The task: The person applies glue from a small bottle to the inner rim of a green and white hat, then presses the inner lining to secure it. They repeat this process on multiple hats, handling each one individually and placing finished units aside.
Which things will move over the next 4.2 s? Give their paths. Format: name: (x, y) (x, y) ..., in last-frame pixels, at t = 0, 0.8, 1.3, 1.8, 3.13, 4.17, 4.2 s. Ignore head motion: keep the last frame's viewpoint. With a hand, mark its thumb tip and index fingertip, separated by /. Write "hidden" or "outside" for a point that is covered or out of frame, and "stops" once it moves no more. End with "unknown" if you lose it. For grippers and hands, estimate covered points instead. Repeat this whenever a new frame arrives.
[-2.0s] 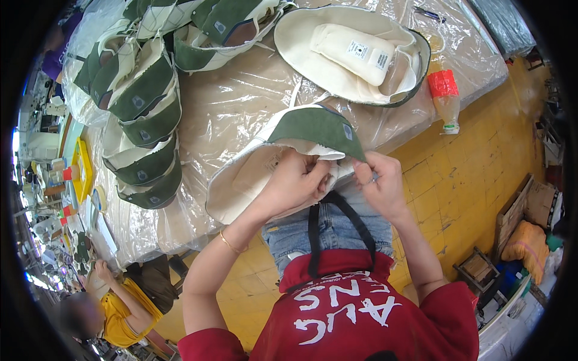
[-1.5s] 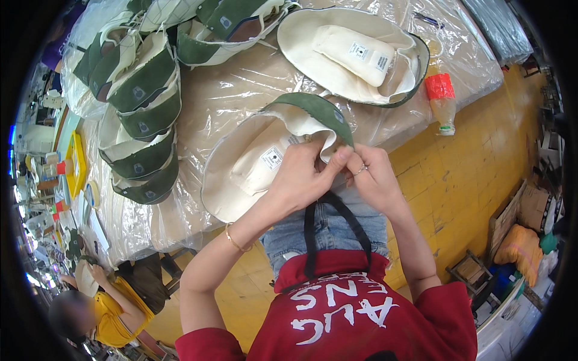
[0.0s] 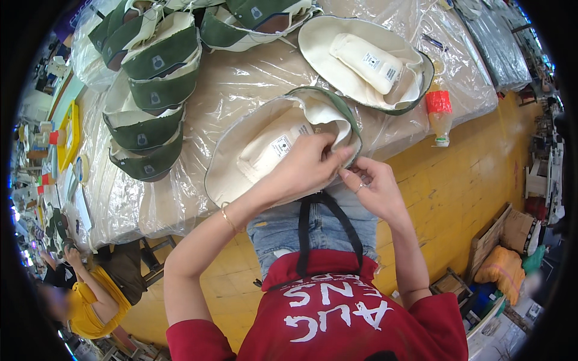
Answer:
green and cream fabric piece (hat-like shoe upper): (280, 149) (280, 147) (279, 145) (285, 140) (310, 151) (287, 150) (287, 150)
left hand: (346, 150)/(331, 158) (340, 166)/(342, 156) (344, 160)/(342, 151) (345, 154)/(347, 141) (370, 162)/(340, 148) (341, 155)/(329, 153) (341, 155)/(329, 154)
right hand: (346, 171)/(348, 175) (348, 164)/(350, 175) (357, 150)/(361, 163) (361, 139)/(369, 150) (379, 121)/(383, 141) (362, 159)/(372, 171) (361, 159)/(371, 171)

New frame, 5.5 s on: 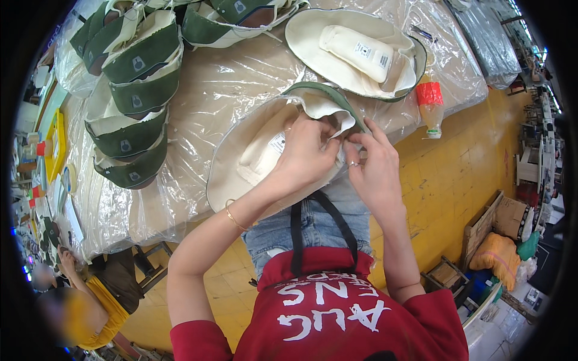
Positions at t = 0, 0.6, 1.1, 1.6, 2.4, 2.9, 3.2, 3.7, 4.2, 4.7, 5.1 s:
small purple thread snips: (423, 33) (423, 33) (423, 33) (423, 33) (423, 33) (423, 33) (423, 33) (423, 33) (423, 33) (463, 16) (362, 164)
left hand: (336, 141)/(332, 138) (338, 146)/(336, 139) (336, 144)/(336, 137) (338, 145)/(337, 139) (336, 141)/(333, 134) (338, 145)/(334, 141) (337, 138)/(329, 139) (338, 135)/(328, 135) (323, 121)/(317, 123) (327, 125)/(317, 127) (330, 125)/(324, 123)
right hand: (354, 147)/(353, 139) (350, 149)/(351, 142) (351, 147)/(354, 143) (349, 145)/(352, 140) (350, 146)/(353, 139) (348, 146)/(353, 142) (346, 140)/(353, 136) (376, 131)/(372, 118) (422, 36)/(425, 24) (471, 14)/(469, 11) (358, 160)/(348, 133)

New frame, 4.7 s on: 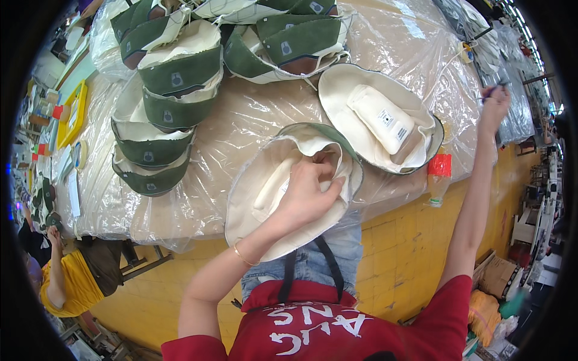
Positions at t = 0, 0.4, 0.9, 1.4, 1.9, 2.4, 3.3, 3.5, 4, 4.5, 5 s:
small purple thread snips: (490, 92) (363, 224) (360, 205) (351, 198) (358, 197) (354, 194) (347, 183) (347, 182) (350, 186) stops
left hand: (339, 181)/(330, 180) (342, 181)/(337, 177) (347, 183)/(339, 179) (345, 186)/(342, 182) (346, 185)/(342, 179) (345, 186)/(341, 176) (340, 181)/(335, 169) (342, 180)/(337, 169) (341, 174)/(336, 167) (344, 176)/(338, 168) (343, 174)/(335, 161)
right hand: (497, 86)/(496, 82) (361, 221)/(358, 197) (358, 203)/(367, 182) (356, 200)/(357, 186) (358, 195)/(357, 183) (355, 195)/(357, 183) (351, 196)/(353, 190) (354, 192)/(354, 183) (354, 191)/(355, 176) (353, 188)/(354, 175) (353, 186)/(355, 172)

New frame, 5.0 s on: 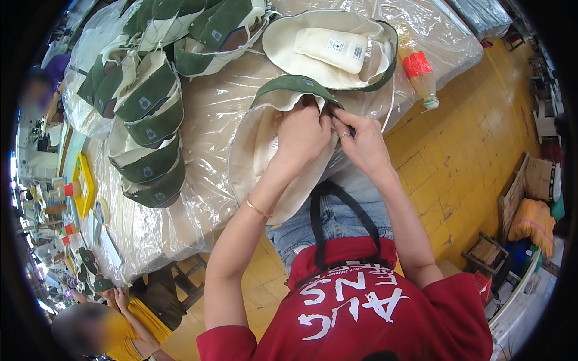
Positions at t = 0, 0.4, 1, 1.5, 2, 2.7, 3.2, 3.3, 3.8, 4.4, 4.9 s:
right hand: (337, 121)/(334, 108) (337, 120)/(332, 111) (340, 123)/(338, 120) (336, 111)/(335, 109) (342, 118)/(336, 107) (336, 120)/(330, 109) (337, 120)/(330, 110) (337, 120)/(331, 109) (338, 119)/(334, 107) (337, 117)/(330, 106) (334, 114)/(330, 104)

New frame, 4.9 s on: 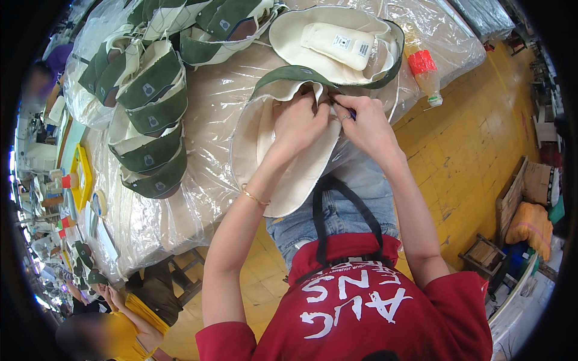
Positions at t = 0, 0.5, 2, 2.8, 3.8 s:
left hand: (327, 104)/(317, 98) (331, 95)/(313, 95) (321, 93)/(306, 92) stops

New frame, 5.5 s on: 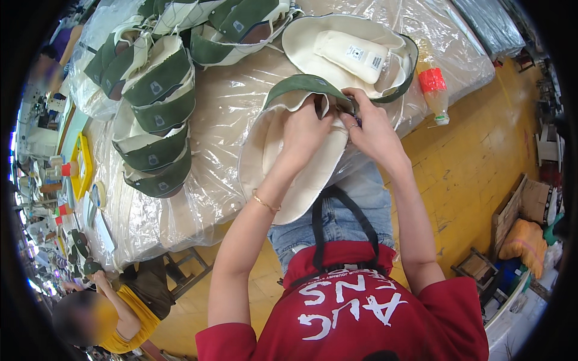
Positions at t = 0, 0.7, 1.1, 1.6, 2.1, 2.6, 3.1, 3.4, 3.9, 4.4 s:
small purple thread snips: (352, 114) (357, 111) (353, 110) (345, 119) (356, 120) (352, 123) (350, 126) (350, 124) (351, 122) (346, 119)
left hand: (332, 112)/(318, 98) (347, 110)/(318, 100) (330, 112)/(320, 100) (336, 123)/(319, 103) (337, 114)/(323, 107) (336, 117)/(323, 111) (340, 126)/(327, 115) (336, 127)/(320, 116) (336, 114)/(315, 108) (333, 119)/(319, 111)
right hand: (349, 117)/(348, 95) (350, 114)/(342, 91) (348, 115)/(342, 93) (351, 123)/(341, 91) (355, 126)/(359, 99) (354, 126)/(358, 117) (353, 131)/(355, 128) (356, 129)/(358, 127) (351, 123)/(363, 129) (351, 125)/(354, 123)

